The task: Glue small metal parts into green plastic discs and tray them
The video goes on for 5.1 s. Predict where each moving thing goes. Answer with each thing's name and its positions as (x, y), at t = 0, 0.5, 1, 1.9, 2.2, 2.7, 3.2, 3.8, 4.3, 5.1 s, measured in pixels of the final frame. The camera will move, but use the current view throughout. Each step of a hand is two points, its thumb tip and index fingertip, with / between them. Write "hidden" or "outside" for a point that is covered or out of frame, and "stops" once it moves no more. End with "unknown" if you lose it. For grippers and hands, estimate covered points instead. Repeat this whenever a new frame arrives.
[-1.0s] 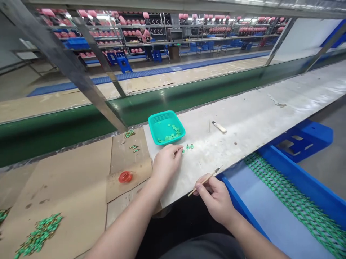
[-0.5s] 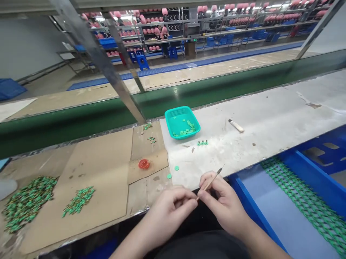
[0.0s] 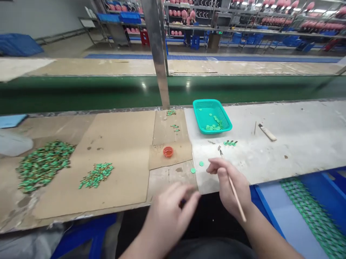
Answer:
wooden glue applicator stick: (233, 187) (234, 177) (200, 148) (187, 144) (187, 146) (188, 184) (188, 182) (192, 182) (187, 143) (189, 157)
green plastic disc: (193, 170) (178, 178) (178, 179) stops
left hand: (197, 193)/(198, 195) (179, 179)/(180, 177) (174, 192)/(179, 182) (177, 194)/(179, 189) (177, 193)/(180, 189) (172, 197)/(180, 193) (173, 195)/(180, 191) (174, 196)/(179, 190) (174, 192)/(178, 186) (175, 195)/(179, 189)
right hand: (217, 169)/(208, 163) (217, 162)/(206, 160) (181, 146)/(175, 146) (169, 150)/(174, 157) (170, 150)/(173, 158) (183, 179)/(177, 182) (182, 178)/(177, 182) (184, 176)/(178, 181) (168, 148)/(173, 156) (177, 156)/(174, 162)

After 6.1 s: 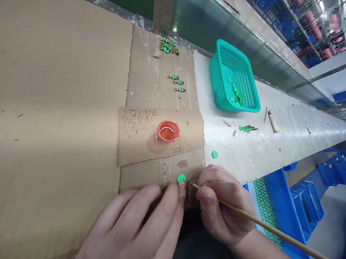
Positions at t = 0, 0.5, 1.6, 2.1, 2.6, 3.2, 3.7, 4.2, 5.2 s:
wooden glue applicator stick: (254, 219) (267, 219) hidden hidden (290, 231) (306, 257) (275, 200) (261, 173) (257, 166)
green plastic disc: (182, 179) (182, 179) (185, 177) (185, 177) (185, 177) (185, 177) (185, 177) (185, 177) (188, 174)
small green and gold part: hidden hidden hidden hidden hidden outside (200, 216) (188, 176) (191, 175)
left hand: (172, 211)/(182, 199) (172, 212)/(182, 200) (177, 200)/(169, 202) unknown
right hand: (206, 188)/(200, 204) (209, 187)/(206, 201) unknown

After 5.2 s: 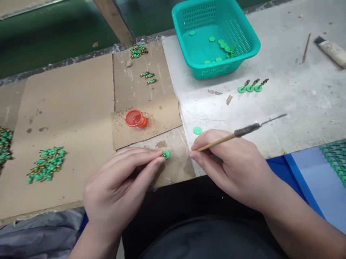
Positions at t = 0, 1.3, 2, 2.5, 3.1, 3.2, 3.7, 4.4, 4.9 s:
wooden glue applicator stick: (238, 134) (205, 109) (184, 111) (199, 110) (181, 112) (175, 113) (176, 108) (158, 114) (236, 130)
green plastic disc: (167, 155) (168, 156) (168, 155) (168, 155) (167, 156) (168, 156) (167, 155) (166, 156) (157, 172)
small green and gold part: (163, 155) (165, 154) (165, 154) (165, 155) (165, 155) (165, 156) (165, 154) (164, 155) (150, 169)
left hand: (158, 160)/(163, 160) (163, 157)/(166, 158) (162, 159)/(165, 160) (159, 159)/(167, 156) (159, 161)/(168, 158) (159, 161)/(167, 158) (158, 161)/(165, 156) (157, 161)/(163, 158) (145, 169)/(147, 168)
right hand: (192, 152)/(196, 162) (171, 148)/(174, 157) (168, 152)/(164, 158) (172, 143)/(174, 151) (164, 148)/(168, 156) (163, 148)/(168, 157) (165, 143)/(167, 151) (157, 145)/(170, 155) (192, 155)/(190, 163)

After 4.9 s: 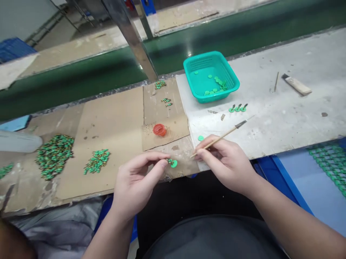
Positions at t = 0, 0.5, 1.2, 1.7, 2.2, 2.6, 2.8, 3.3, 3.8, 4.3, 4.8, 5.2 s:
wooden glue applicator stick: (223, 136) (213, 148) (273, 165) (223, 203) (219, 156) (195, 166) (203, 158) (204, 127) (169, 117) (167, 119) (166, 123) (178, 163)
green plastic disc: (174, 164) (172, 176) (225, 107) (222, 111) stops
green plastic disc: (201, 138) (201, 138) (201, 138) (201, 138) (201, 138) (177, 149) (168, 152) (165, 153) (171, 155) (172, 155) stops
small green and gold part: (170, 161) (168, 167) (227, 102) (224, 108) stops
left hand: (169, 158)/(169, 159) (170, 161)/(169, 165) (231, 99)/(222, 99) (230, 171)/(221, 188) (184, 161)/(189, 169) (144, 167)/(154, 171) (163, 165)/(169, 163) (166, 162)/(168, 158) (170, 169)/(174, 161) (173, 170)/(174, 163) (173, 170)/(174, 163) (173, 174)/(176, 166)
right hand: (197, 151)/(196, 156) (197, 157)/(196, 164) (257, 168)/(252, 174) (225, 181)/(210, 168) (206, 144)/(201, 145) (184, 152)/(178, 159) (184, 148)/(173, 148) (180, 128)/(171, 127) (151, 125)/(157, 135) (153, 127)/(158, 136) (155, 128)/(156, 137) (175, 155)/(167, 162)

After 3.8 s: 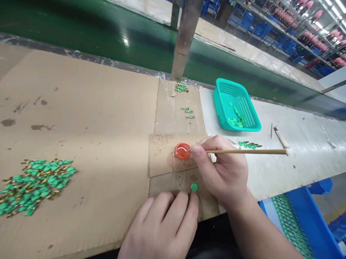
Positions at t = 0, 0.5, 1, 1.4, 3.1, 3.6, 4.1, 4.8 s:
wooden glue applicator stick: (238, 152) (233, 152) (249, 164) (242, 219) (233, 147) (231, 146) (258, 214) (252, 220)
left hand: (186, 208)/(193, 195) (187, 207)/(191, 199) (186, 208)/(192, 198) (188, 214)/(194, 203) unknown
right hand: (193, 148)/(201, 164) (188, 147)/(195, 163) (195, 152)/(200, 167) (215, 196)/(210, 208) (193, 147)/(198, 161) (191, 146)/(197, 162) (217, 187)/(214, 199) (212, 193)/(209, 204)

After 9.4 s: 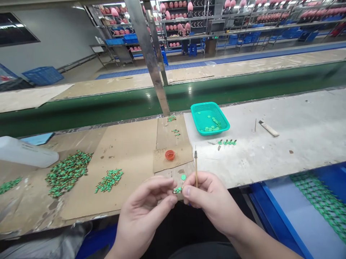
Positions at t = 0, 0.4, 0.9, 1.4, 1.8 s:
wooden glue applicator stick: (196, 171) (205, 164) (204, 158) (209, 157) (211, 164)
small green and gold part: (178, 191) (175, 183) (183, 175) stops
left hand: (178, 196)/(174, 185) (172, 183)/(173, 184) (180, 174)/(178, 177) (181, 177)/(182, 176) (181, 181)/(186, 177)
right hand: (175, 191)/(185, 196) (202, 162)/(190, 175) (198, 165)/(196, 172) (200, 165)/(198, 171) (204, 170)/(196, 173)

